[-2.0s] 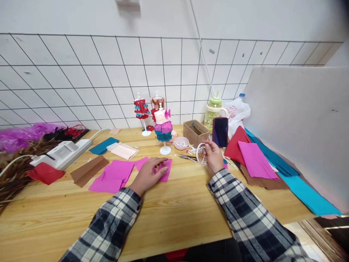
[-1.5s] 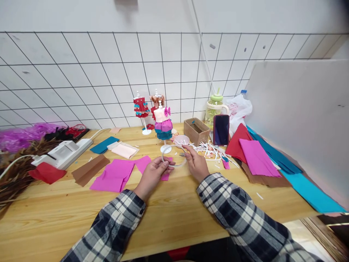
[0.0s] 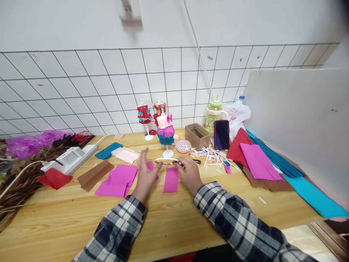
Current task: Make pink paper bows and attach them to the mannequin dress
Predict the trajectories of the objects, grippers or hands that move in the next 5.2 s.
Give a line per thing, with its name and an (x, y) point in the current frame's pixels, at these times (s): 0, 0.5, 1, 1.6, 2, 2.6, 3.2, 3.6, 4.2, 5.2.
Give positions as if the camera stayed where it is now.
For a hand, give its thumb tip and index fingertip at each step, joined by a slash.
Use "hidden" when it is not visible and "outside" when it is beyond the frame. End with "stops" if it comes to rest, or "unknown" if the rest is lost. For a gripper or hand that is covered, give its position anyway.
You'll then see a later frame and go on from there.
thin white tape roll: (166, 160) (166, 167) (161, 166) (163, 166) (169, 165) (164, 164) (165, 166) (163, 167) (159, 174) (164, 166)
small black thread snips: (193, 161) (193, 161) (188, 160) (180, 164) (179, 165) (179, 165) hidden hidden hidden hidden
left hand: (160, 162)/(147, 151) (164, 172)/(169, 171) (168, 182)/(169, 167) (175, 186)/(172, 163) (169, 174)/(175, 165) (167, 175)/(170, 179) (169, 175)/(171, 181) (171, 177)/(169, 180) (167, 179)/(172, 180) (169, 175)/(173, 173)
right hand: (174, 164)/(171, 163) (172, 167)/(170, 159) (188, 162)/(187, 160) (185, 163)/(185, 163) (175, 165)/(173, 156) (172, 172)/(170, 163) (171, 173)/(172, 172) (171, 174)/(170, 162) (165, 180)/(165, 177) (176, 170)/(171, 167)

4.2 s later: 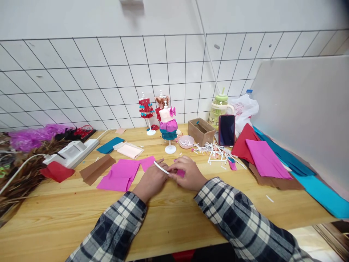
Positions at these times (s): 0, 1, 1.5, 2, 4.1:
thin white tape roll: (161, 168) (166, 160) (165, 161) (164, 162) (151, 162)
left hand: (170, 174)/(174, 175) (171, 170)/(175, 168) (170, 170)/(174, 169) (171, 170)/(173, 172) (156, 162)/(154, 163)
right hand: (168, 175)/(167, 172) (178, 165)/(173, 161) (175, 166)/(173, 162) (172, 169)/(171, 163) (182, 159)/(182, 161)

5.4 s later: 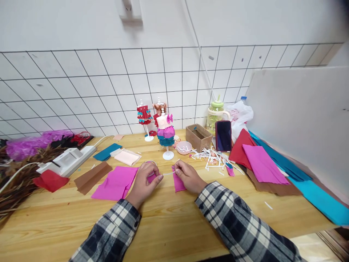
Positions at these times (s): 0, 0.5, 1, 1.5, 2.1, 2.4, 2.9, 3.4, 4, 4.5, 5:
short piece of white tape: (170, 173) (171, 175) (170, 168) (168, 173) (164, 172) (163, 176) (166, 171) (167, 174) (168, 171) (168, 171) (169, 176)
left hand: (163, 175)/(161, 175) (167, 178)/(167, 180) (166, 175)/(173, 170) (167, 173)/(168, 176) (162, 173)/(165, 175) (159, 173)/(164, 177) (162, 173)/(166, 173) (165, 174)/(166, 176) (162, 175)/(167, 175) (166, 175)/(169, 174) (167, 176)/(168, 178)
right hand: (176, 171)/(176, 173) (177, 169)/(176, 171) (171, 172)/(169, 170) (170, 172)/(167, 174) (168, 175)/(163, 171) (165, 178)/(163, 177) (169, 174)/(167, 173) (169, 175)/(166, 174) (168, 175)/(166, 174) (170, 174)/(169, 173) (171, 175)/(170, 176)

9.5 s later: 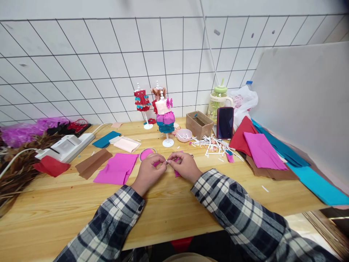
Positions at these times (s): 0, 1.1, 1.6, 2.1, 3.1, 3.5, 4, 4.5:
small pink paper strip: (178, 169) (178, 169) (178, 169) (178, 169) (181, 165) (174, 164) (167, 161) (168, 160)
left hand: (165, 163)/(166, 166) (166, 166)/(168, 169) (161, 161)/(159, 165) (162, 162)/(161, 166) (175, 171)/(177, 161) (176, 174)/(177, 168) (181, 176)/(179, 172) (187, 175)/(187, 168)
right hand: (169, 162)/(168, 162) (174, 161)/(174, 161) (196, 148)/(194, 148) (178, 155)/(173, 148) (184, 156)/(181, 150) (188, 153)/(188, 150) (190, 159)/(188, 159) (193, 158)/(191, 158)

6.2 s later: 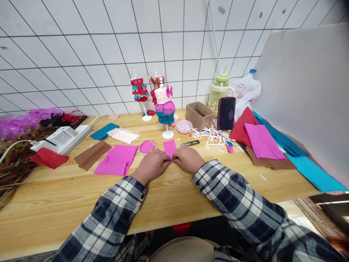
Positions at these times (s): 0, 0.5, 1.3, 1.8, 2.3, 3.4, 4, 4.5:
small pink paper strip: (170, 150) (170, 149) (169, 150) (170, 151) (170, 152) (171, 156) stops

